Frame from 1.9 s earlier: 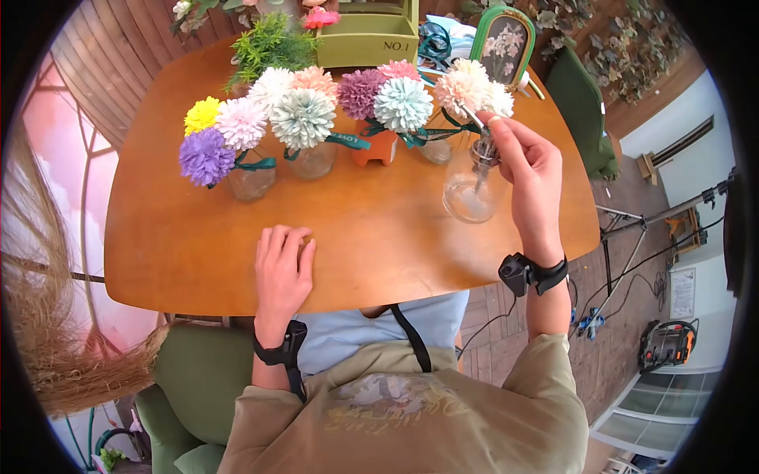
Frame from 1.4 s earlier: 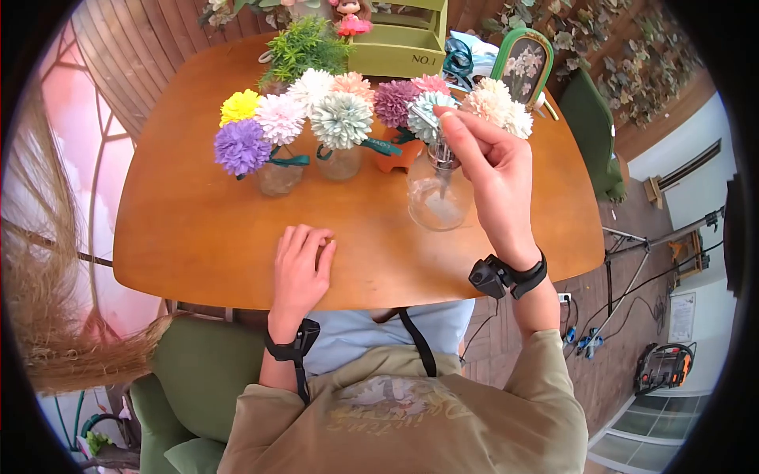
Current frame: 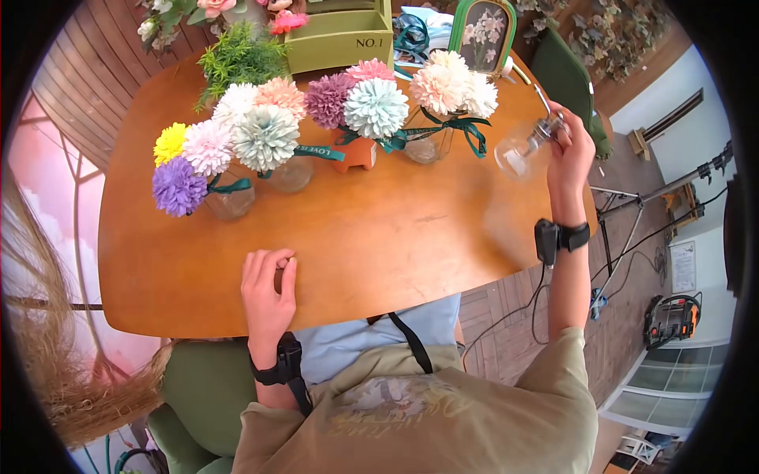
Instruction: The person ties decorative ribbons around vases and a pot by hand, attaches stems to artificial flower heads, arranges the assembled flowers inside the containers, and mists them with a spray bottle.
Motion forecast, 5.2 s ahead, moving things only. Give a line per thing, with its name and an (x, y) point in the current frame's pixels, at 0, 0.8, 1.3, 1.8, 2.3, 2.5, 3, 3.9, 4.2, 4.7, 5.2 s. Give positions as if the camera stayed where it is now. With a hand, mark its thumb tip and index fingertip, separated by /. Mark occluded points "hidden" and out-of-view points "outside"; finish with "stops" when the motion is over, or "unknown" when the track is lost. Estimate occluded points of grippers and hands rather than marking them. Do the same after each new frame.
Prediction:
glass spray bottle: (522, 152) (497, 126) (500, 124) stops
peach and cream flower bunch: (453, 85) (453, 85) (453, 85) (484, 64) (441, 237) (440, 253) (516, 172) (500, 172) (493, 172) stops
mauve, blue and pink flower bunch: (357, 98) (357, 98) (357, 98) (357, 98) (357, 98) (357, 98) (357, 98) (357, 98) (345, 93) (432, 211) (424, 263)
white flower stems: hidden hidden hidden hidden (442, 270) (462, 280) (412, 252) (372, 259) stops
left hand: (292, 262)/(289, 256) (291, 261)/(288, 257) (290, 263)/(287, 259) (292, 264)/(289, 258) (417, 282)/(418, 259) (422, 285)/(423, 276) (367, 263)/(358, 265) (343, 271)/(354, 257) (341, 272)/(351, 256) (380, 270)/(342, 221) (399, 288)/(400, 282)
right hand: (566, 110)/(549, 102) (527, 92)/(514, 90) (443, 100)/(446, 54) (484, 57)/(498, 48) (450, 223)/(447, 219) (455, 240)/(452, 222) (513, 176)/(526, 166) (351, 126)/(356, 62) (342, 104)/(349, 72) (426, 228)/(444, 184) (422, 274)/(421, 244)

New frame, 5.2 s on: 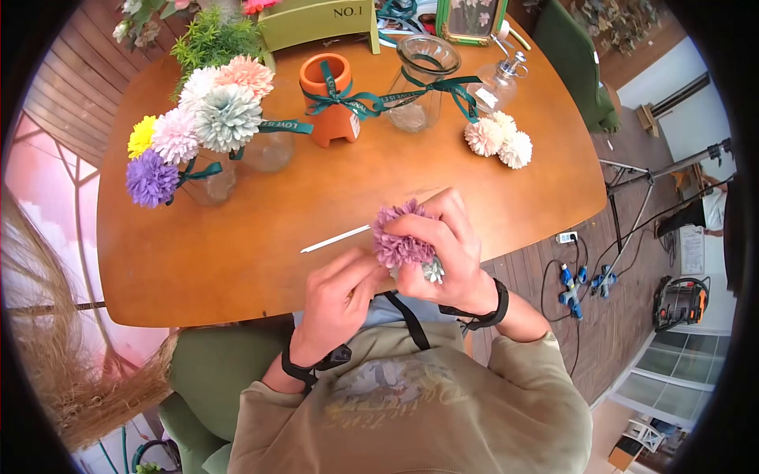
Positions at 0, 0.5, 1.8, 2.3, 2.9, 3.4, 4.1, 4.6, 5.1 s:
mauve, blue and pink flower bunch: (408, 241) (492, 166) hidden (495, 176) stops
sage, white and peach flower bunch: (226, 102) (226, 102) (193, 59) (344, 240) (517, 129) (510, 121) stops
purple, yellow and pink flower bunch: (159, 155) (159, 155) (159, 155) (159, 155) (159, 155) (159, 155) (159, 155) (209, 70) (378, 239)
left hand: (381, 269)/(382, 262) (329, 245)/(326, 241) (324, 253)/(315, 227) (350, 271)/(330, 238) (319, 239)/(314, 236) (312, 244)/(313, 224) (320, 271)/(316, 236) (317, 265)/(321, 231) (350, 266)/(332, 228)
right hand: (403, 254)/(397, 220) (493, 181)/(485, 152) (194, 75)/(180, 38) (326, 268)/(326, 225) (504, 146)/(503, 105) (499, 123)/(504, 81) (148, 212)/(120, 157) (158, 133)/(133, 67) (360, 252)/(371, 206)

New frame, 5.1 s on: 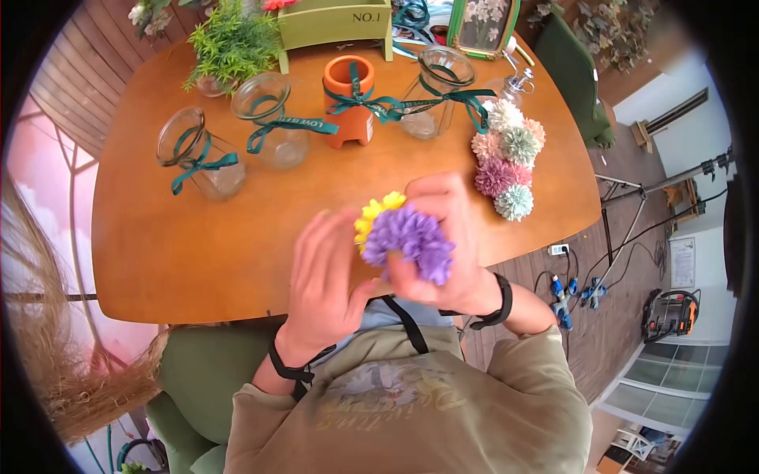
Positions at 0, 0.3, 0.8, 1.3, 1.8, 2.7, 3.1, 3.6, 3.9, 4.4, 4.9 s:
purple, yellow and pink flower bunch: (401, 237) (421, 249) (564, 167) (548, 178) stops
white flower stems: (345, 235) (345, 235) (368, 228) (362, 231) (359, 238) (350, 245) stops
large faceted glass vase: (434, 94) (434, 94) (434, 94) (434, 94) (434, 94) (432, 152) (435, 152) stops
teal printed ribbon: (454, 96) (454, 96) (454, 96) (454, 96) (454, 96) (454, 96) (444, 171) (445, 171) (460, 174) (438, 173) (445, 177)
left hand: (366, 265)/(353, 225) (370, 268)/(372, 264) (351, 230)/(349, 224) (348, 239)/(347, 227) (335, 252)/(344, 236) (369, 240)/(366, 191) (423, 202)/(399, 129) (433, 184)/(402, 121) (430, 184)/(404, 125) (432, 187)/(406, 136) (437, 192)/(414, 138)
right hand: (383, 249)/(401, 203) (412, 254)/(427, 216) (564, 163)/(572, 156) (550, 166)/(572, 143) (444, 85)/(451, 37) (455, 193)/(484, 131) (476, 179)/(490, 164) (459, 235)/(475, 226) (480, 344)/(488, 327) (449, 200)/(463, 198) (457, 222)/(476, 208)

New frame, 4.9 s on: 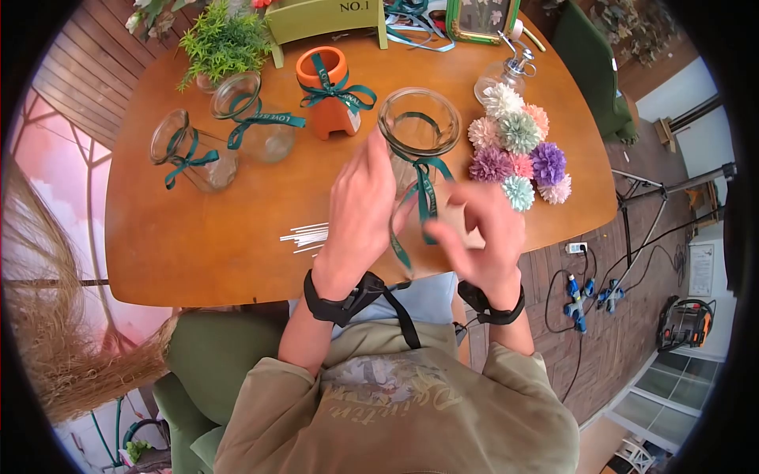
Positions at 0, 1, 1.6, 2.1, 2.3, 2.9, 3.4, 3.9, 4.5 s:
large faceted glass vase: (415, 142) (412, 141) (413, 140) (408, 141) (408, 141) (408, 141) (408, 141) (418, 101) hidden
teal printed ribbon: (421, 167) (419, 166) (514, 141) (615, 245) (445, 362) (357, 208) (344, 227) (247, 244) (247, 244)
left hand: (416, 184)/(386, 127) (412, 182)/(376, 121) (415, 181)/(367, 109) (401, 201)/(338, 118) (425, 311)/(404, 201) (267, 243)/(271, 235) (274, 242)/(274, 227) (314, 246)/(319, 235) (322, 248)/(325, 239)
right hand: (430, 216)/(449, 201) (439, 157)/(445, 146) (600, 138)/(604, 135) (683, 248)/(694, 228) (501, 337)/(494, 300) (482, 181)/(485, 174) (428, 171)/(469, 110) (415, 98)/(442, 47) (340, 72)/(372, 18)

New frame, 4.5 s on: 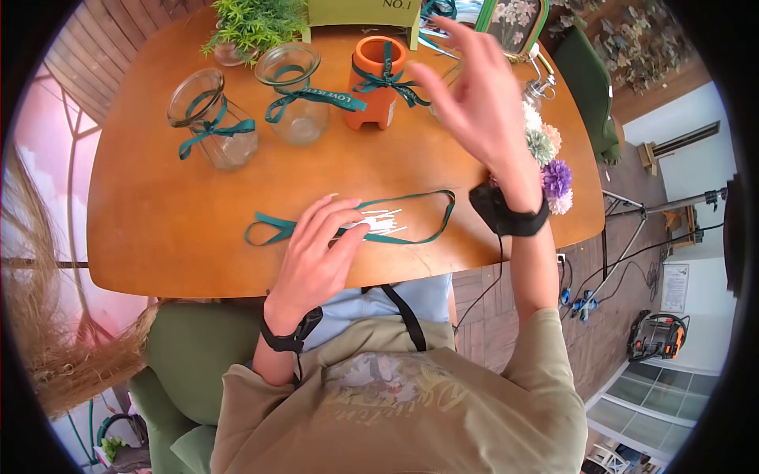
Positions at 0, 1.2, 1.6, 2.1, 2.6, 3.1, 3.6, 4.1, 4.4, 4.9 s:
orange pot with a face: (375, 83) (374, 167) (375, 169) (377, 171) (376, 169) (377, 168) (378, 168) (378, 168) (378, 168) (378, 148)
teal printed ribbon: (387, 81) (387, 81) (405, 193) (409, 196) (398, 195) (398, 195) (397, 202) (388, 201) (388, 200) (551, 151)
left hand: (356, 238)/(364, 228) (397, 193)/(355, 131) (399, 194)/(357, 129) (401, 197)/(359, 131) (395, 197)/(355, 128) (391, 195)/(350, 119) (395, 202)/(355, 119) (400, 198)/(342, 118) (397, 198)/(344, 115) (390, 184)/(353, 100)
right hand: (418, 65)/(453, 23) (397, 184)/(406, 165) (448, 203)/(454, 201) (452, 231)/(461, 214) (397, 272)/(408, 266) (417, 193)/(424, 187) (401, 224)/(397, 220) (429, 176)/(434, 173) (422, 175)/(427, 172) (623, 186)/(622, 185)

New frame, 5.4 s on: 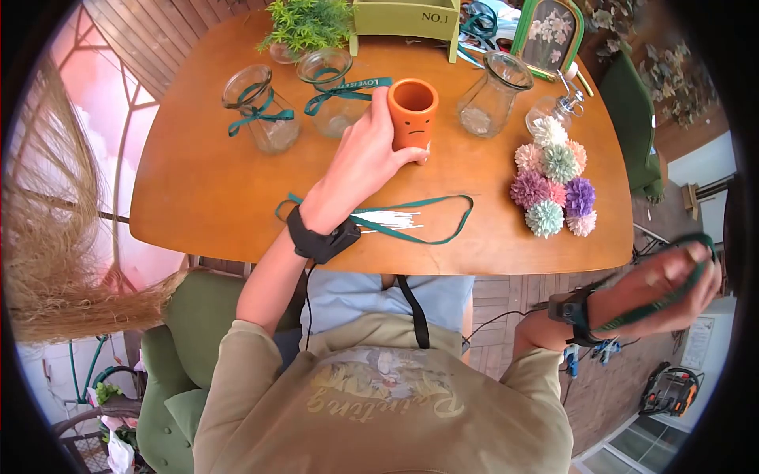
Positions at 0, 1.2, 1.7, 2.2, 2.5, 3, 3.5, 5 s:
orange pot with a face: (412, 117) (409, 112) (409, 112) (414, 94) (411, 86) stops
round glass vase: (332, 92) (332, 92) (332, 92) (332, 92) (329, 92) (363, 123) (366, 125) (370, 125)
teal printed ribbon: (676, 284) (402, 174) (400, 191) stops
teal printed ribbon: (338, 91) (338, 91) (338, 91) (338, 91) (338, 91) (372, 141) (370, 148) (384, 148)
left hand: (422, 154)/(391, 92) (324, 191)/(323, 183) (333, 185)/(334, 164) (341, 140)/(293, 85) (349, 121)/(303, 66) (371, 157)/(355, 104) (375, 158)/(358, 107) (375, 165)/(357, 105)
right hand: (698, 260)/(700, 250) (494, 184)/(497, 184) (413, 126)/(448, 72) (415, 92)/(440, 56) (421, 86)/(450, 47) (392, 151)/(402, 141) (387, 263)/(410, 247) (398, 126)/(406, 125)

